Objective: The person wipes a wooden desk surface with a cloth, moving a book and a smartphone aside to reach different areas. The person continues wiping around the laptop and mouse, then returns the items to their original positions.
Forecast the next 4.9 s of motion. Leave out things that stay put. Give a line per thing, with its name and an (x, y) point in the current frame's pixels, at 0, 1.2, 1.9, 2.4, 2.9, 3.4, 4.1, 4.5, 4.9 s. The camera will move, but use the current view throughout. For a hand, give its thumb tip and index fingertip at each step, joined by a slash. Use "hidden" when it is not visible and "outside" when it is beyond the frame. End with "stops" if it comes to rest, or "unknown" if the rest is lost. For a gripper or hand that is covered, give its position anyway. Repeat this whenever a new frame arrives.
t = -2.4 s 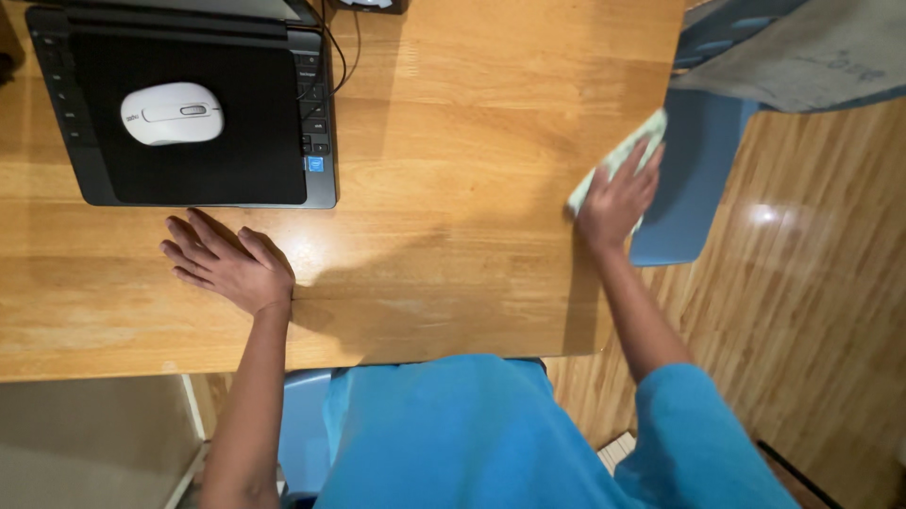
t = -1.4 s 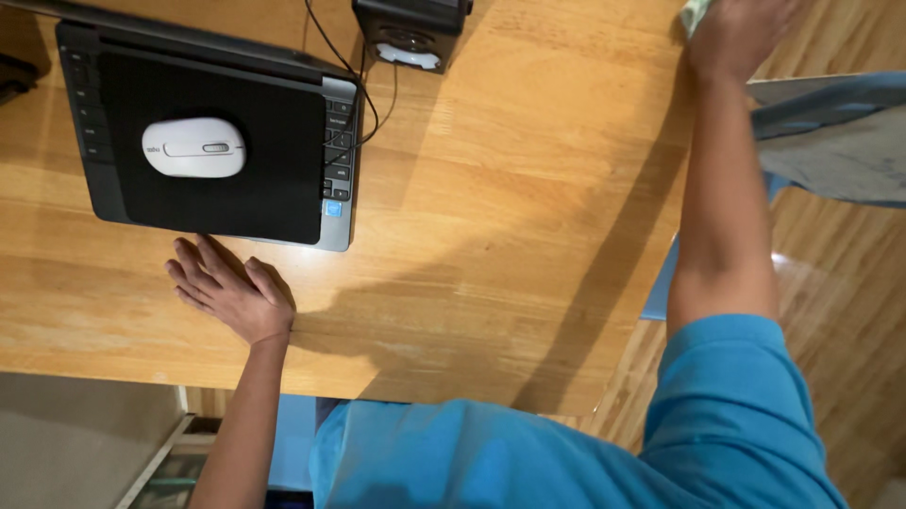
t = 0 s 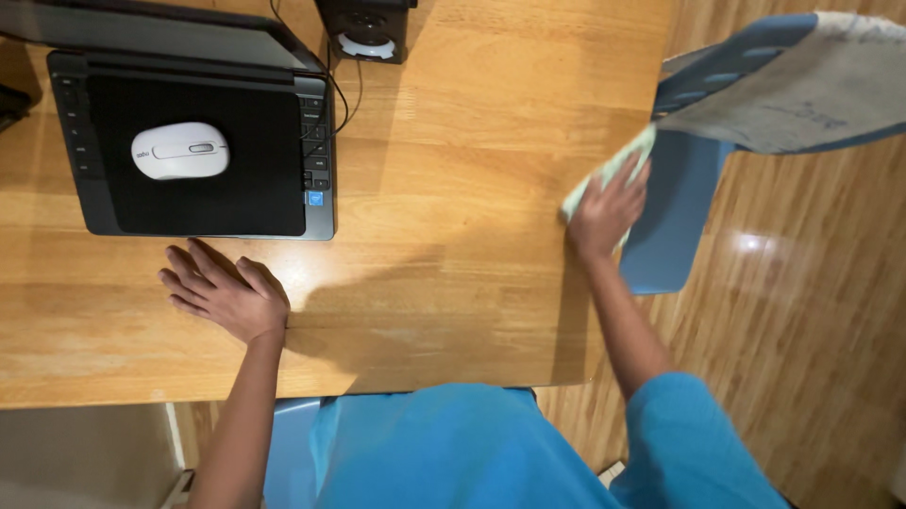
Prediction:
green and white striped cloth: (610, 181) (629, 118) (582, 348) (624, 106) outside (643, 46) (577, 358) (588, 255) (604, 55)
right hand: (593, 178)/(639, 154) (616, 122)/(655, 93) (567, 348)/(605, 330) (605, 105)/(654, 73) outside (628, 53)/(668, 16) (566, 364)/(596, 343) (564, 263)/(599, 231) (562, 57)/(605, 4)

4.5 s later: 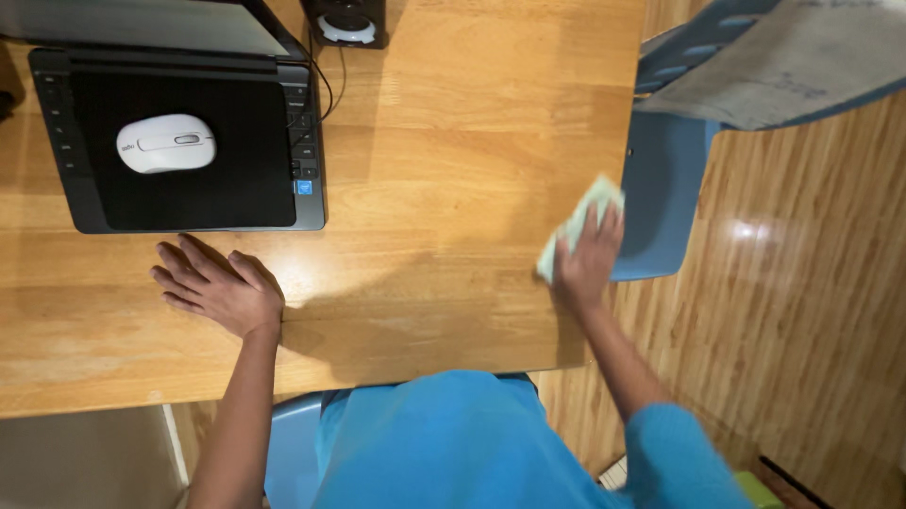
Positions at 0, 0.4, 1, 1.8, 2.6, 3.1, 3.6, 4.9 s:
green and white striped cloth: (583, 232) (589, 34) outside (591, 239) (593, 201) outside outside (579, 290)
right hand: (560, 242)/(593, 208) (548, 38)/outside outside (581, 239)/(615, 217) (580, 192)/(620, 172) outside outside (568, 288)/(605, 268)

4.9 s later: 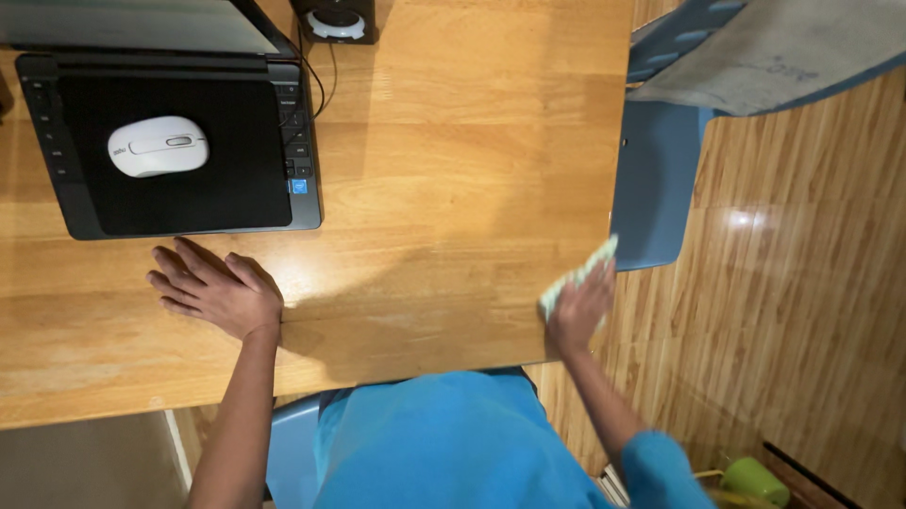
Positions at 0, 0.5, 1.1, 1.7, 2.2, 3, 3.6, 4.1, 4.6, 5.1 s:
green and white striped cloth: (580, 281) (606, 37) outside (599, 104) (578, 314) (587, 81) outside (615, 16) (588, 238) (579, 315)
right hand: (570, 280)/(605, 258) (594, 30)/outside outside (594, 98)/(630, 72) (574, 313)/(604, 292) (560, 78)/(601, 40) outside (603, 17)/outside (582, 246)/(611, 218) (567, 319)/(601, 294)

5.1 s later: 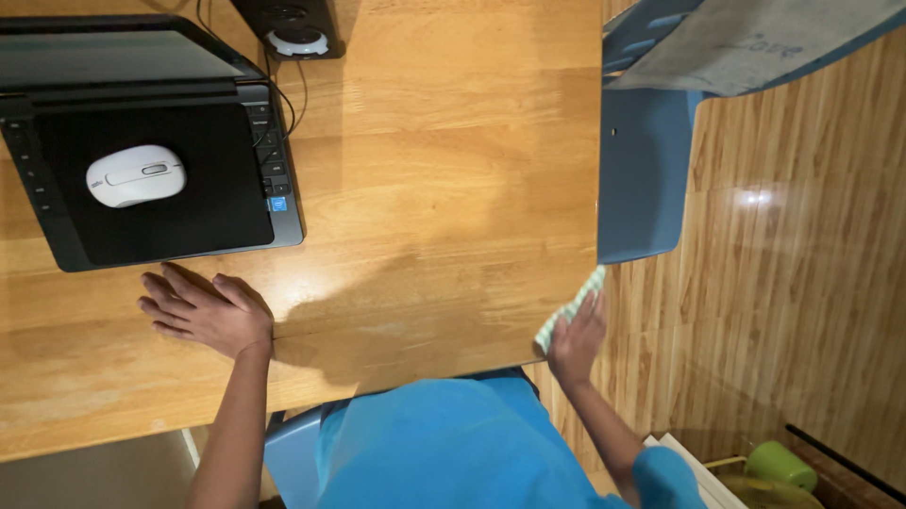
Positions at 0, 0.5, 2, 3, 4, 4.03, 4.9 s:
green and white striped cloth: (571, 311) (570, 86) (455, 337) (85, 481) outside outside (125, 467)
left hand: (215, 272)/(158, 266) (217, 276)/(161, 271) (211, 303)/(148, 296) (96, 465)/outside outside outside (125, 462)/(111, 488)
right hand: (559, 315)/(592, 289) (541, 95)/(582, 49) (449, 375)/(427, 342) (148, 436)/(106, 430) (130, 436)/(77, 424) (131, 435)/(77, 424) (116, 443)/(61, 432)

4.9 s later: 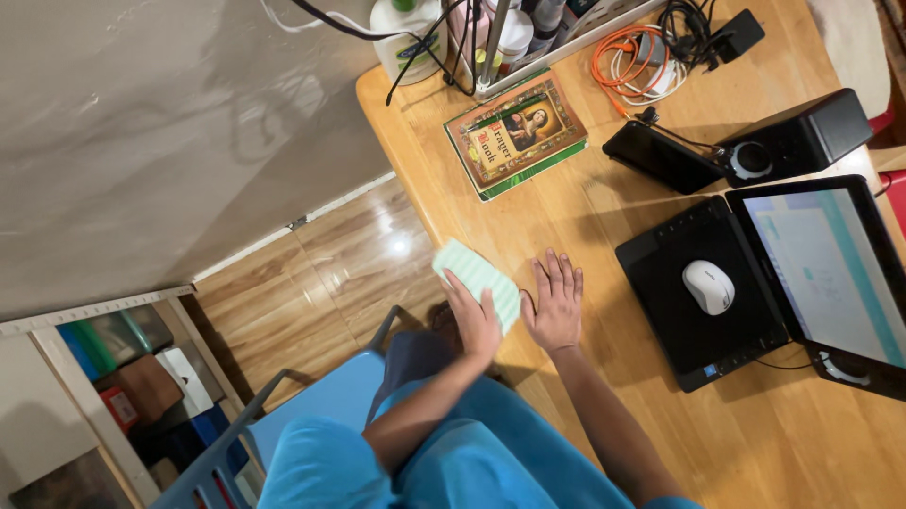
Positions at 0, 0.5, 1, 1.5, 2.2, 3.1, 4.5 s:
green and white striped cloth: (477, 284) (418, 166) (385, 111) (457, 234) (418, 174) (464, 220) outside
left hand: (486, 286)/(445, 269) (420, 165)/(383, 147) (387, 104)/(344, 88) (462, 237)/(421, 217) (425, 175)/(382, 161) (470, 228)/(445, 196) (492, 386)/(489, 342)
right hand: (521, 290)/(536, 257) (522, 288)/(535, 256) (523, 287)/(535, 256) (522, 287)/(535, 255) (521, 285)/(533, 255) (524, 280)/(540, 250) outside

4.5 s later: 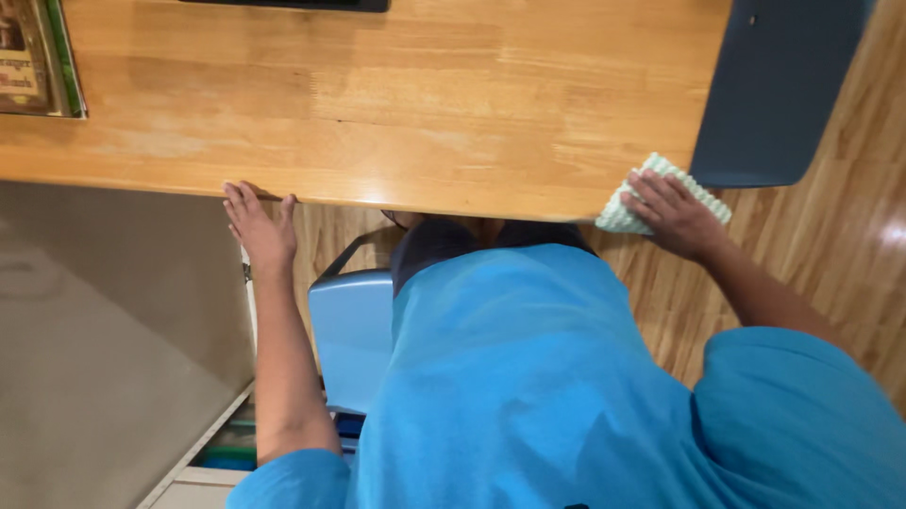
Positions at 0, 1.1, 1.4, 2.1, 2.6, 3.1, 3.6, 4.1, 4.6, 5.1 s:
green and white striped cloth: (661, 202) (268, 168) (160, 154) (55, 133) (295, 155) (585, 165) (536, 158) (283, 138) (116, 127) (117, 119)
left hand: (292, 197)/(237, 180) (184, 203)/(147, 178) (67, 192)/(7, 164) (26, 172)/outside (89, 149)/(48, 120) (232, 165)/(172, 146) (229, 170)/(162, 151) (173, 162)/(118, 138) (88, 167)/(31, 128) (95, 161)/(36, 121)
right hand: (636, 219)/(619, 192) (270, 193)/(223, 179) (171, 181)/(114, 170) (71, 177)/outside (297, 193)/(253, 149) (550, 183)/(576, 141) (501, 164)/(530, 118) (264, 176)/(235, 125) (119, 173)/(53, 130) (110, 164)/(59, 113)

